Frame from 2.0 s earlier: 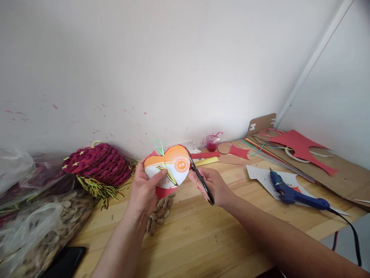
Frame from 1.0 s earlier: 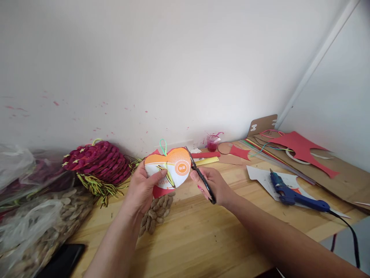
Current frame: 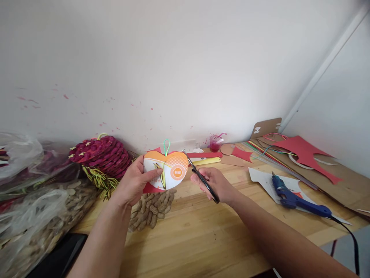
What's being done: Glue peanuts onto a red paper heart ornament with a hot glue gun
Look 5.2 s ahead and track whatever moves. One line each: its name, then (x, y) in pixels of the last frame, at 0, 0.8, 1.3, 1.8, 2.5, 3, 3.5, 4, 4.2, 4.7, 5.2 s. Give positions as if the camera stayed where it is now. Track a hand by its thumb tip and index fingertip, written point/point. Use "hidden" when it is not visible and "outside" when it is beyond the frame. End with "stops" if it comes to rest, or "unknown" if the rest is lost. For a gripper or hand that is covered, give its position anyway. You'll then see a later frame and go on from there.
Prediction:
paper heart ornament with green loop: (166, 169) (163, 170) (171, 178) (174, 183) (177, 186) (178, 187) (183, 195) (184, 195) (184, 194) (184, 196) (187, 197)
black scissors: (202, 178) (202, 178) (211, 188) (218, 192) (220, 196) (222, 197) (226, 203) (229, 204) (229, 204) (230, 205) (232, 207)
left hand: (167, 172)/(160, 154) (164, 169)/(157, 153) (169, 181)/(167, 162) (173, 184)/(171, 164) (175, 188)/(172, 167) (177, 186)/(174, 169) (181, 194)/(181, 175) (181, 195)/(183, 176) (181, 194)/(183, 174) (182, 196)/(182, 178) (184, 197)/(186, 180)
right hand: (188, 180)/(207, 184) (187, 182)/(206, 185) (196, 192)/(216, 195) (204, 201)/(224, 199) (206, 203)/(228, 201) (207, 205)/(228, 206) (215, 214)/(235, 210) (216, 217)/(238, 210) (215, 215)/(236, 212) (217, 219)/(240, 211) (216, 221)/(240, 213)

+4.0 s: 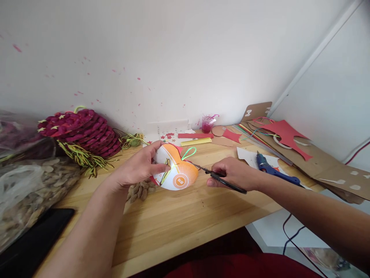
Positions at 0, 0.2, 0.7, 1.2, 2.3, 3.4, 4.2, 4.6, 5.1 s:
paper heart ornament with green loop: (175, 169) (175, 169) (175, 171) (178, 171) (178, 170) (180, 170) (181, 149) (186, 146) (190, 166)
black scissors: (217, 176) (217, 176) (218, 177) (220, 178) (222, 177) (221, 178) (209, 152) (231, 137) (210, 155)
left hand: (172, 169)/(174, 152) (172, 168)/(174, 150) (172, 170)/(173, 154) (175, 171)/(177, 156) (175, 170)/(177, 156) (178, 171)/(178, 158) (171, 160)/(184, 155) (174, 154)/(180, 149) (189, 167)/(184, 152)
right hand: (204, 187)/(225, 181) (204, 185)/(223, 183) (205, 189)/(227, 182) (205, 190)/(226, 183) (210, 191)/(230, 183) (208, 191)/(230, 184) (195, 154)/(198, 165) (212, 138)/(214, 142) (197, 169)/(208, 167)

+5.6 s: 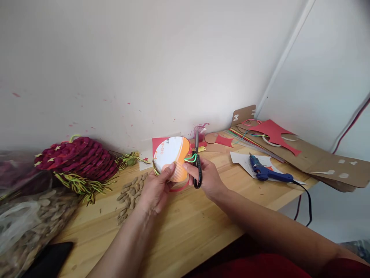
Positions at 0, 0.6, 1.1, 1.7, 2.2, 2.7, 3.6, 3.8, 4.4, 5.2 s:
paper heart ornament with green loop: (173, 159) (177, 165) (169, 165) (171, 171) (172, 174) (172, 172) (173, 171) (173, 170) (175, 169) (176, 169)
black scissors: (197, 159) (203, 167) (218, 207) (214, 202) (213, 202) (213, 201) (210, 199) (210, 198) stops
left hand: (178, 164)/(174, 159) (173, 163)/(168, 161) (163, 161)/(160, 159) (169, 167)/(166, 164) (169, 167)/(168, 165) (169, 167)/(166, 165) (170, 166)/(166, 163) stops
right hand: (180, 165)/(187, 167) (190, 174)/(197, 178) (208, 223)/(226, 212) (203, 219)/(218, 210) (204, 221)/(221, 209) (203, 219)/(222, 208) (199, 216)/(221, 206) (199, 213)/(221, 204) (199, 207)/(219, 203) (199, 206)/(220, 202)

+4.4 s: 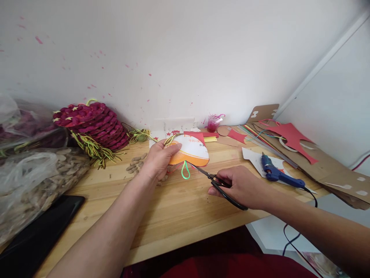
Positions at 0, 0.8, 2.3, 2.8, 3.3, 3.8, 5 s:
paper heart ornament with green loop: (188, 151) (190, 152) (190, 150) (190, 149) (187, 144) (183, 142) (184, 146)
black scissors: (218, 183) (219, 182) (217, 178) (216, 177) (211, 157) (213, 155) hidden
thin curved red paper strip: hidden hidden hidden hidden (191, 165) (196, 166) (211, 185)
left hand: (185, 145)/(179, 142) (186, 146)/(181, 144) (186, 147)/(181, 144) (186, 144)/(179, 142) (186, 144)/(180, 138) (180, 142)/(174, 135) (186, 143)/(178, 136)
right hand: (207, 191)/(227, 191) (207, 190)/(228, 191) (206, 184)/(224, 186) (208, 185)/(224, 185) (196, 160)/(200, 160) (200, 160)/(205, 170) unknown

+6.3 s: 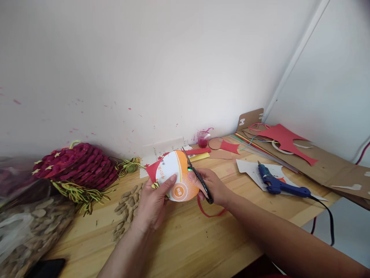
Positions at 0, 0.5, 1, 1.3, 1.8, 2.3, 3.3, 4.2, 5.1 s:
paper heart ornament with green loop: (176, 176) (175, 175) (168, 175) (162, 173) (163, 176) (160, 175) (158, 177) (162, 182) (162, 183)
black scissors: (197, 175) (197, 176) (198, 176) (197, 177) (198, 178) (198, 179) (198, 182) stops
left hand: (180, 174)/(168, 162) (180, 173)/(167, 162) (173, 172)/(161, 162) (167, 168)/(159, 162) (170, 170)/(163, 170) (165, 168)/(158, 168) (161, 173)/(154, 170) (167, 179)/(162, 171) (166, 179)/(162, 173)
right hand: (184, 175)/(195, 186) (184, 176)/(199, 186) (183, 177)/(200, 185) (183, 179)/(200, 186) (183, 179)/(199, 187) (182, 182)/(201, 187) (184, 188)/(204, 188) (185, 189)/(198, 194) (185, 189)/(202, 193)

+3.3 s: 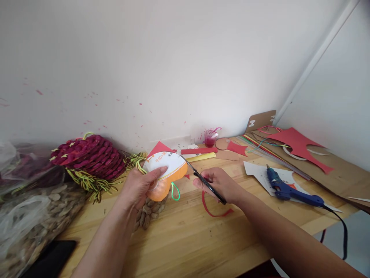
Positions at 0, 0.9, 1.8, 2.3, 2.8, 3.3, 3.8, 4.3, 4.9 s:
paper heart ornament with green loop: (165, 173) (169, 177) (169, 178) (167, 178) (165, 179) (168, 184) (167, 183) (168, 185) (170, 190)
black scissors: (204, 181) (205, 182) (205, 181) (204, 182) (202, 184) (203, 185) (202, 184) (201, 186) (203, 189)
left hand: (169, 168)/(161, 165) (174, 175)/(169, 167) (174, 175)/(169, 169) (173, 176)/(169, 168) (170, 176)/(167, 168) (175, 183)/(173, 174) (173, 184)/(169, 174) (174, 185)/(173, 175) (176, 190)/(174, 180)
right hand: (190, 185)/(210, 188) (191, 186)/(204, 193) (191, 187)/(208, 192) (190, 188)/(210, 191) (189, 191)/(209, 192) (189, 192)/(208, 194) (189, 191)/(209, 193) (188, 195)/(209, 194) (189, 201)/(209, 195)

